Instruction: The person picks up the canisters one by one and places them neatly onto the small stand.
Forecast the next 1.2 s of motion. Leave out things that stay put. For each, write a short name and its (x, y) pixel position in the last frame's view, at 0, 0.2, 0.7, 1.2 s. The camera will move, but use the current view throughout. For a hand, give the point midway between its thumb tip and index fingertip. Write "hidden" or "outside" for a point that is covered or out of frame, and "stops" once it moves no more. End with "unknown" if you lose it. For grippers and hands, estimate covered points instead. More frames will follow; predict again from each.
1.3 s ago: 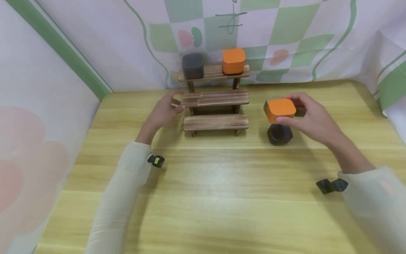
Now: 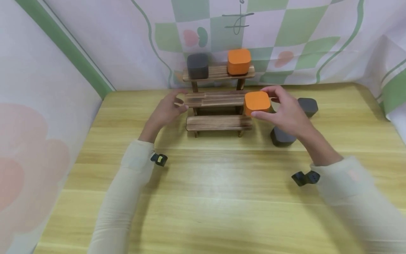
orange square canister: (257, 104) (252, 103) (244, 102) (234, 103)
right hand: (265, 102) (261, 101) (252, 101) (242, 101)

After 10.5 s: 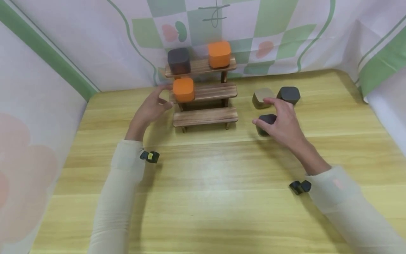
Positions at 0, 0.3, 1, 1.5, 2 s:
right hand: (268, 110) (269, 112) (271, 118) (277, 122) (278, 123)

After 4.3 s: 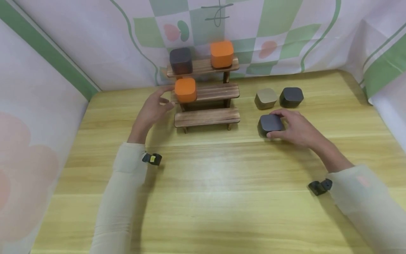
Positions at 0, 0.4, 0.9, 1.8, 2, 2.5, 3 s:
dark gray square canister: (270, 126) (268, 123) (265, 120) (258, 111) (256, 110) (252, 107) (248, 103)
right hand: (277, 125) (275, 123) (272, 119) (265, 111) (263, 109) (259, 106) (255, 103)

